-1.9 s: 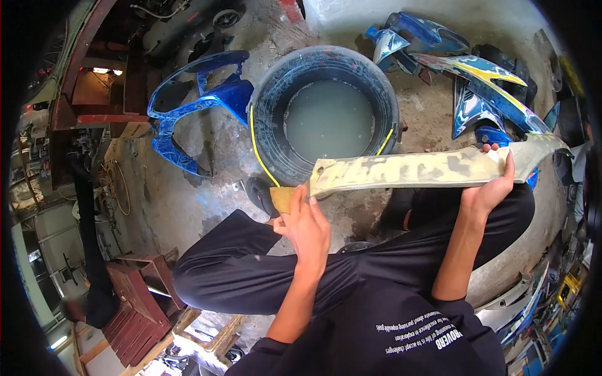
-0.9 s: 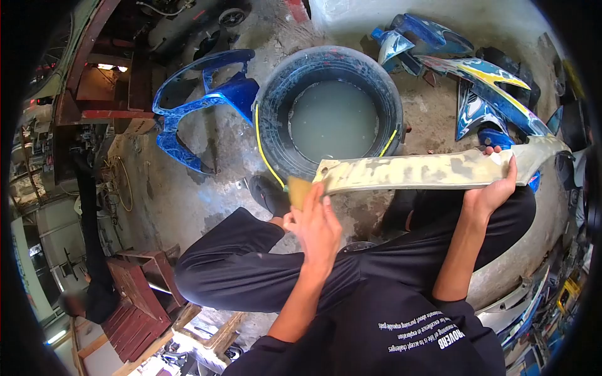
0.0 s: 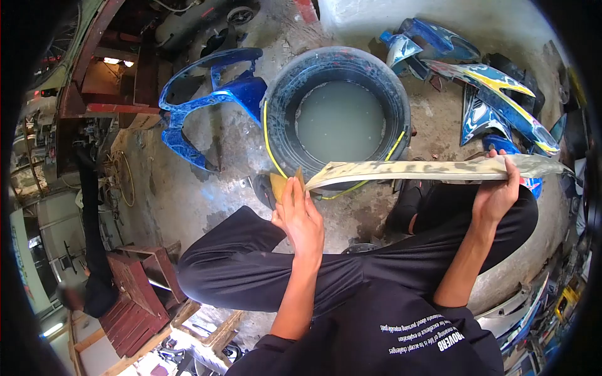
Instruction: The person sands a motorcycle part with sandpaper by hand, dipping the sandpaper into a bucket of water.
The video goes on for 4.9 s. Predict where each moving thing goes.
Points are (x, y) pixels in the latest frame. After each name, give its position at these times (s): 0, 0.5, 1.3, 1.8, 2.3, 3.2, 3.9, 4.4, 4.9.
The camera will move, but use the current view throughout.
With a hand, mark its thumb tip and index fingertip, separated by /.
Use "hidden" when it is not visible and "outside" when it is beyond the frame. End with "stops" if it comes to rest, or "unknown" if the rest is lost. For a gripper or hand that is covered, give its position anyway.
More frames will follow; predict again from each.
long cream motorcycle fairing panel: (442, 170) (441, 174) (423, 172) (425, 173) stops
folded yellow sandpaper: (285, 185) (279, 184) (249, 188) (271, 193) (288, 188) (294, 193) (296, 191) (291, 191) (284, 190)
left hand: (308, 197)/(296, 180) (303, 194)/(295, 176) (255, 198)/(253, 194) (290, 200)/(282, 183) (301, 197)/(292, 179) (313, 198)/(303, 179) (309, 195)/(298, 178) (308, 191)/(309, 185) (299, 193)/(294, 183)
right hand: (513, 162)/(507, 152) (517, 156)/(536, 159) (511, 156)/(531, 156) stops

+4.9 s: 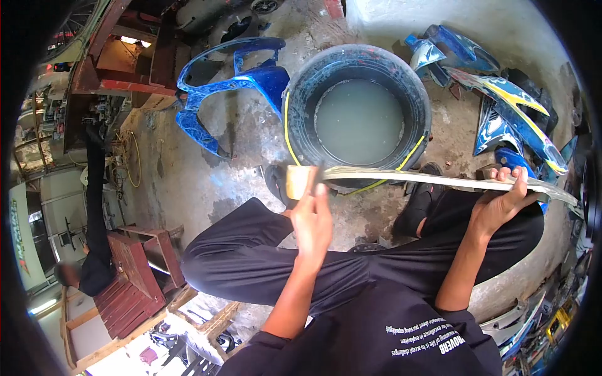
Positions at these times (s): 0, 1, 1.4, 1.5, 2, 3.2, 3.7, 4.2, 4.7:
long cream motorcycle fairing panel: (446, 180) (448, 182) (446, 181) (447, 181) (447, 181) (451, 182) (460, 183) (451, 182) (452, 181)
folded yellow sandpaper: (302, 181) (291, 183) (302, 186) (300, 185) (314, 187) (303, 183) (291, 184) (313, 183) (316, 182)
left hand: (317, 186)/(312, 176) (322, 190)/(317, 176) (322, 192)/(314, 174) (322, 192)/(314, 176) (328, 195)/(319, 177) (326, 189)/(321, 183) (322, 187)/(318, 178) (329, 192)/(329, 196) (335, 192)/(329, 179)

